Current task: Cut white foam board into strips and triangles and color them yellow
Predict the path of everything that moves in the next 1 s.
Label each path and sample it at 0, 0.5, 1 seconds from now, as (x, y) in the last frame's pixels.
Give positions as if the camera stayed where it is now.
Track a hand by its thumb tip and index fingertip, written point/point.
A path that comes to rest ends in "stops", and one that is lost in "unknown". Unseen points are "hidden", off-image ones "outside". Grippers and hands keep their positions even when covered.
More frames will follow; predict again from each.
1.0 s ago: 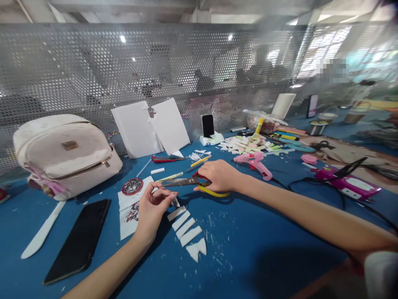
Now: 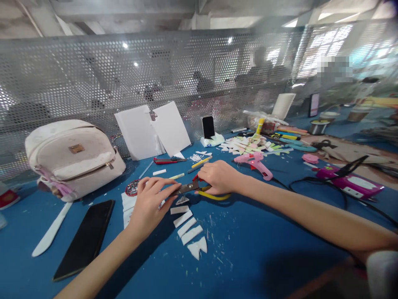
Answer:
left hand: (174, 192)/(182, 187) (174, 193)/(180, 193) (171, 191)/(175, 195)

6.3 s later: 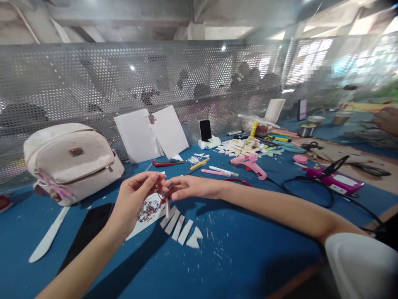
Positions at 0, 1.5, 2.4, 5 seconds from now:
segmented foam fish ornament with cord: (177, 224) (173, 210) (165, 211) (170, 198)
left hand: (162, 173)/(165, 178) (134, 162)/(147, 142) (123, 172)/(141, 146) (164, 178)/(169, 178)
right hand: (170, 201)/(162, 192) (180, 195)/(150, 227) (201, 255)/(167, 247) unknown

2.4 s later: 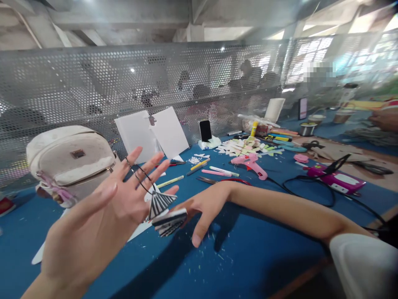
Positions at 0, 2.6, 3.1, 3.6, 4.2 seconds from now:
segmented foam fish ornament with cord: (165, 212) (171, 199) (171, 199) (175, 203) (184, 210)
left hand: (123, 174)/(141, 147) (165, 178)/(170, 179) (167, 179)/(172, 180) (177, 189)/(183, 190) (190, 205)/(193, 202)

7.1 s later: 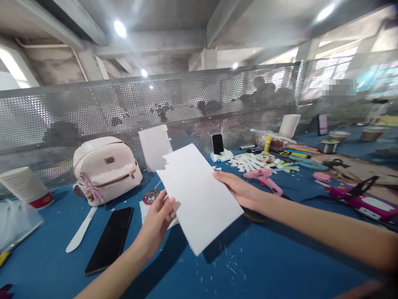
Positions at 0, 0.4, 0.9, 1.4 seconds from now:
white foam board with notched corner: (199, 196) (202, 219) (190, 268) (193, 265)
left hand: (175, 194)/(176, 188) (181, 209)/(182, 200) (181, 234)/(182, 219) (186, 232)/(187, 219)
right hand: (211, 176)/(209, 180) (239, 208)/(229, 198) (246, 197)/(239, 193) (240, 195)/(234, 192)

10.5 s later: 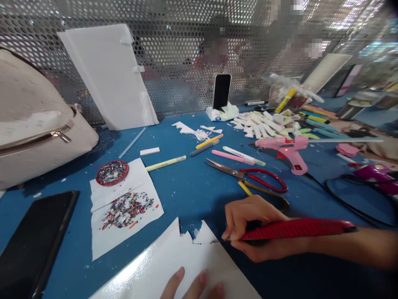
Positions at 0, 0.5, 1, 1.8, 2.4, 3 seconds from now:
red utility knife: (292, 228) (296, 217) (336, 234) (362, 273) (215, 204) hidden
small white foam triangle: (205, 234) (205, 234) (205, 234) (198, 224) (191, 232) (204, 239)
right hand: (233, 248)/(241, 244) (241, 238)/(250, 237) (253, 230)/(266, 233) (259, 239)/(251, 232) (227, 225)/(243, 218) (198, 247)/(217, 254)

